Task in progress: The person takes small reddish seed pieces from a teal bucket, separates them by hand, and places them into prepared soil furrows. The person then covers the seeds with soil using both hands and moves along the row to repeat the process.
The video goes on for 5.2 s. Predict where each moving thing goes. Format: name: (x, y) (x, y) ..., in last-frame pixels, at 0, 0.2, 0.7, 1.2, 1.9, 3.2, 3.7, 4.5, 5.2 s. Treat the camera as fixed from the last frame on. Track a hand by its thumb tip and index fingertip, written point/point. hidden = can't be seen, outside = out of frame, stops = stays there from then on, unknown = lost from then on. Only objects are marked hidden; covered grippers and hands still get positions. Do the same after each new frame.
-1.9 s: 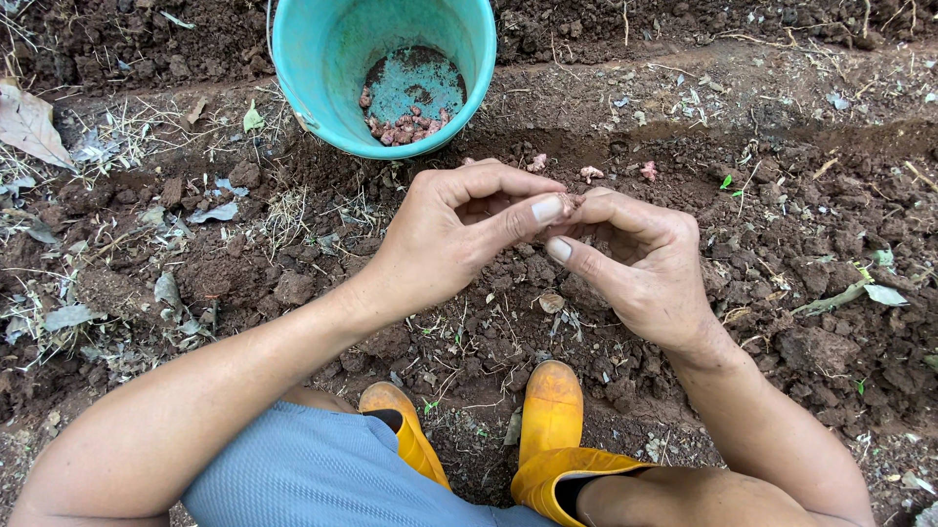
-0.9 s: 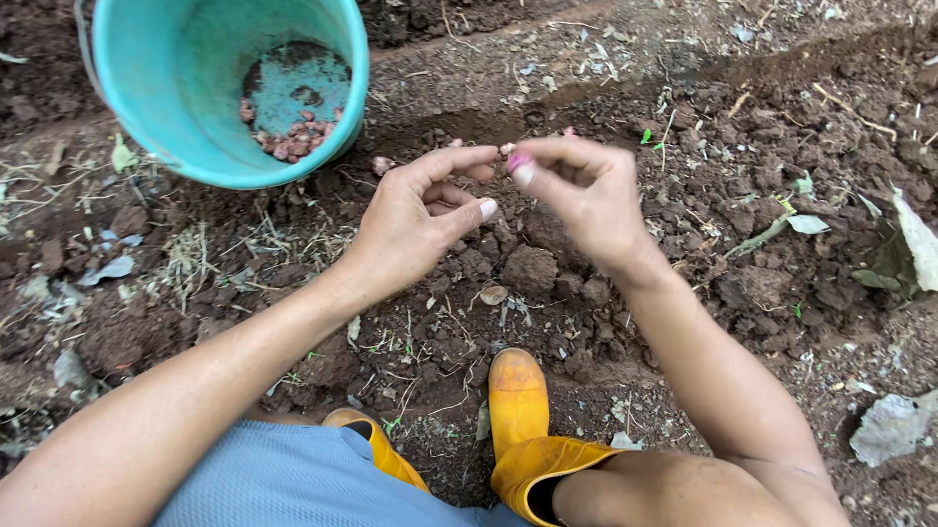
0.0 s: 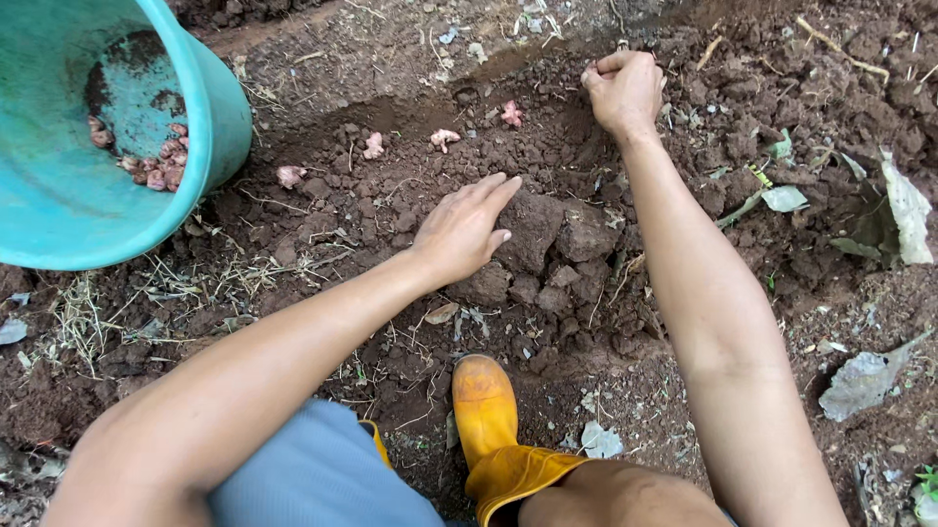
left hand: (504, 236)/(518, 177) (512, 241)/(521, 191) (377, 239)/(374, 186) (309, 277)/(291, 226) (372, 313)/(361, 256) (319, 206)/(270, 148) (316, 213)/(270, 165) (389, 270)/(391, 242) (319, 219)/(321, 167)
right hand: (584, 73)/(592, 69) (581, 77)/(590, 74) (589, 78)/(589, 64) (466, 289)/(424, 244) (416, 316)/(367, 250) (310, 200)/(279, 162) (369, 231)/(331, 232) (446, 275)/(424, 237) (363, 205)/(357, 168)

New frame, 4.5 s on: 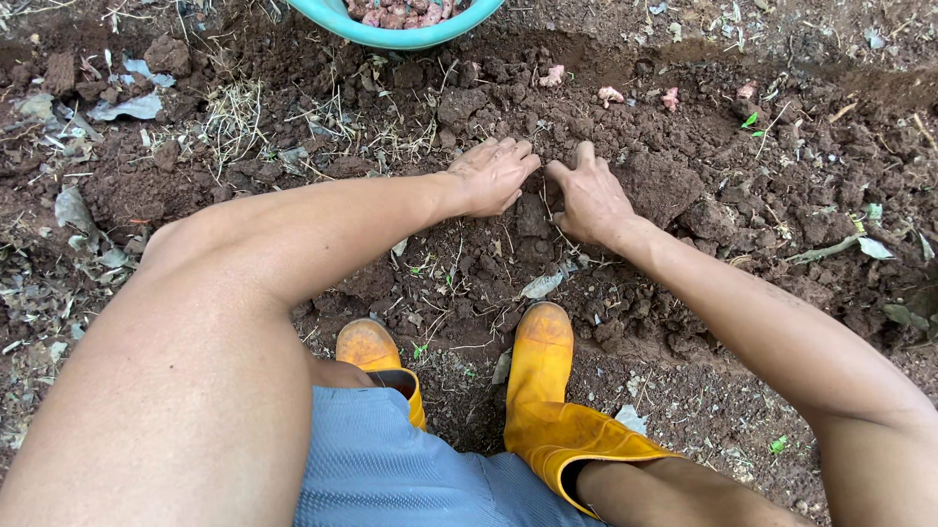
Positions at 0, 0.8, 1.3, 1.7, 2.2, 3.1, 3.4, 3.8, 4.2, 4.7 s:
brown soil clod: hidden (546, 108) (525, 102) stops
left hand: (517, 192)/(527, 169) (485, 119)/(503, 76) (461, 122)/(510, 79) (481, 118)/(516, 80) (507, 116)/(508, 86) (478, 134)/(521, 100) (507, 127)/(506, 100) (490, 123)/(493, 99) (472, 139)/(490, 112) (458, 147)/(489, 125)
right hand: (558, 219)/(552, 178) (548, 114)/(556, 80) (547, 87)/(565, 60) (554, 200)/(556, 137) (564, 199)/(545, 195) (598, 123)/(590, 90) (543, 224)/(513, 180) (486, 238)/(480, 177) (460, 254)/(448, 196) (464, 232)/(452, 198)

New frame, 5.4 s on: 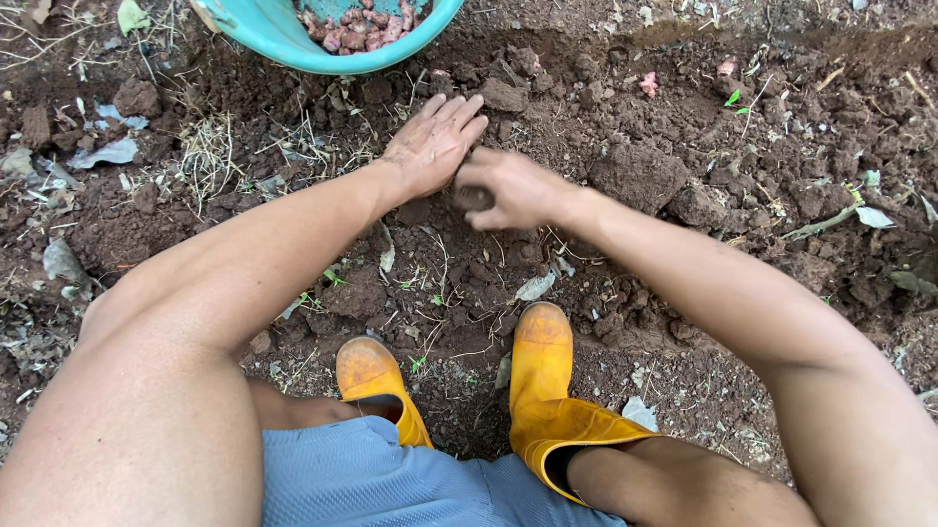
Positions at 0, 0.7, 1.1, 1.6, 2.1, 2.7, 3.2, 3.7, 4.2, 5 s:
brown soil clod: hidden hidden hidden hidden hidden hidden hidden (499, 152) (731, 74) (721, 74)
left hand: (473, 132)/(481, 105) (540, 93)/(539, 63) (526, 118)/(540, 70) (518, 80)/(531, 46) (535, 72)/(533, 55) (512, 94)/(529, 69) (455, 144)/(473, 141) (466, 131)/(491, 114) (549, 117)/(575, 77) (584, 114)/(603, 98)
right hand: (476, 216)/(465, 198) (629, 101)/(646, 68) (634, 106)/(653, 64) (553, 106)/(544, 76) (557, 116)/(541, 80) (513, 166)/(500, 139) (433, 225)/(410, 205) (498, 171)/(495, 157) (720, 78)/(731, 66) (733, 66)/(750, 64)

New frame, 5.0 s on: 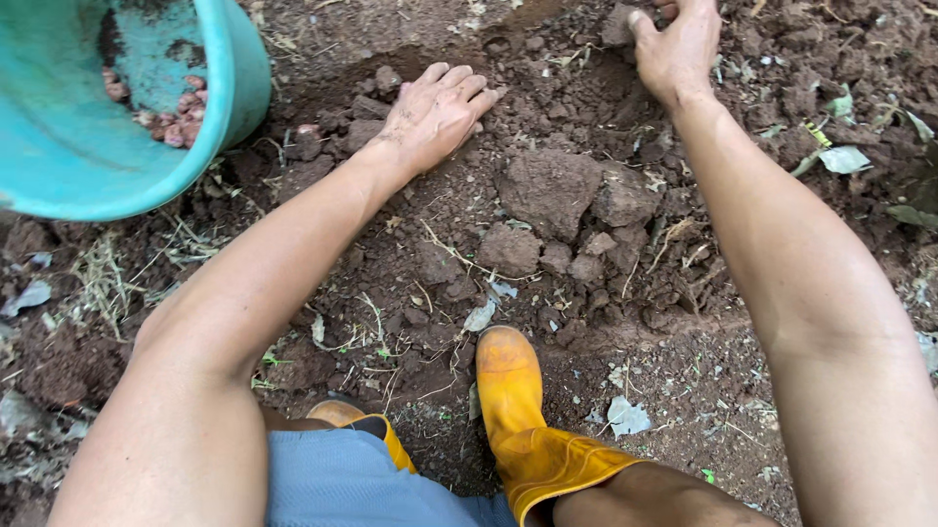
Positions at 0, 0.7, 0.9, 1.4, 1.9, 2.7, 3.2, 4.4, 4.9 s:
teal plastic bucket: (117, 88) (117, 88) (117, 88) (117, 88) (117, 88) (114, 98) (157, 109) hidden hidden
brown soil clod: (623, 25) (619, 30) (615, 31) (577, 13) (592, 41) (592, 41) (592, 41) hidden hidden
left hand: (475, 119)/(491, 95) (423, 112)/(415, 85) (418, 110)/(434, 90) (386, 95)/(395, 85) (52, 85)/(25, 44) (41, 187)/outside (84, 201)/outside unknown
right hand: (635, 12)/(654, 3) (625, 44)/(630, 23) (621, 49)/(630, 24) (564, 22)/outside (189, 42)/outside (235, 108)/(227, 41) (258, 106)/(243, 43) unknown

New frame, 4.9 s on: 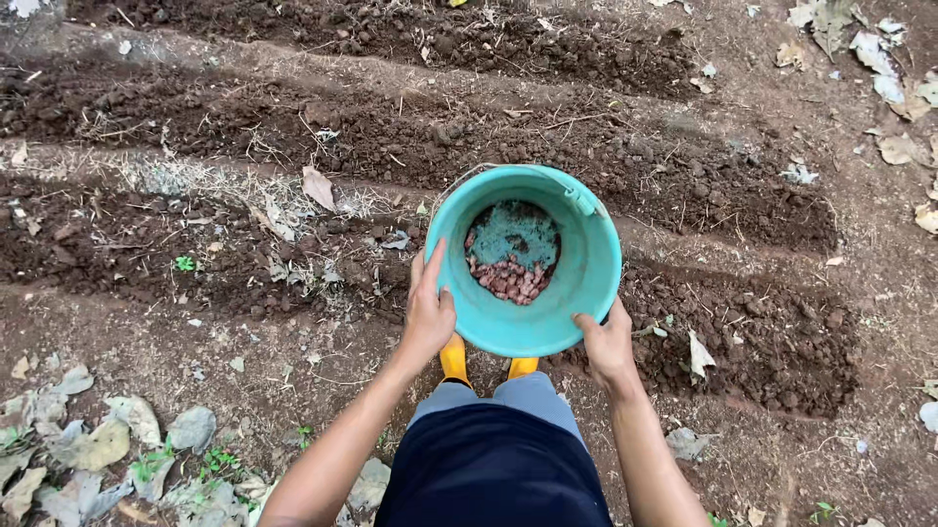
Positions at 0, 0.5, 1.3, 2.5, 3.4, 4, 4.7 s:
teal plastic bucket: (522, 261) (504, 284) (548, 302) (721, 361) (729, 357) (842, 357) (871, 380)
left hand: (440, 297)/(442, 240) (426, 321)/(426, 261) (469, 328)/(477, 267) (653, 409)/(643, 345) (656, 401)/(654, 337) (774, 405)/(767, 343) (816, 434)/(800, 372)
right hand: (569, 315)/(581, 293) (565, 338)/(577, 312) (595, 363)/(617, 337) (764, 407)/(763, 371) (772, 406)/(776, 372) (874, 403)/(873, 370) (904, 416)/(896, 384)

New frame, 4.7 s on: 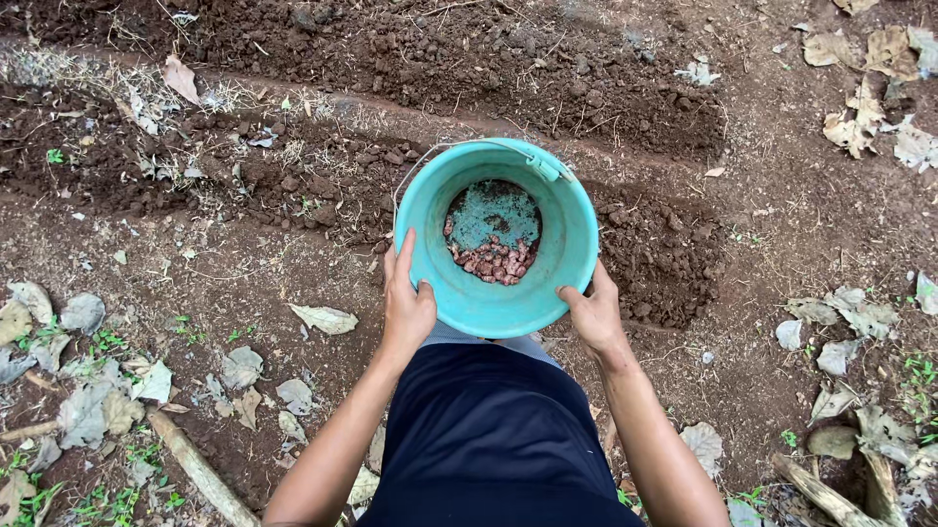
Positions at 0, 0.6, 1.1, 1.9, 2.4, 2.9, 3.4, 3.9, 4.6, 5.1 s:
teal plastic bucket: (495, 237) (485, 229) (493, 221) (503, 216) (499, 211) (494, 210) (487, 214) (467, 233) (459, 228) (483, 193)
left hand: (421, 285)/(410, 224) (406, 271)/(399, 210) (413, 261)/(409, 196) (422, 257)/(418, 195) (416, 256)/(411, 192) (410, 257)/(403, 194) (405, 260)/(396, 198) (386, 271)/(383, 213) (406, 255)/(405, 214) (443, 217)/(442, 186)
right hand: (561, 283)/(575, 256) (548, 282)/(565, 255) (554, 276)/(575, 247) (558, 272)/(581, 244) (557, 267)/(579, 239) (554, 263)/(574, 232) (547, 268)/(565, 239) (523, 286)/(546, 260) (503, 268)/(518, 252) (509, 220)/(521, 205)

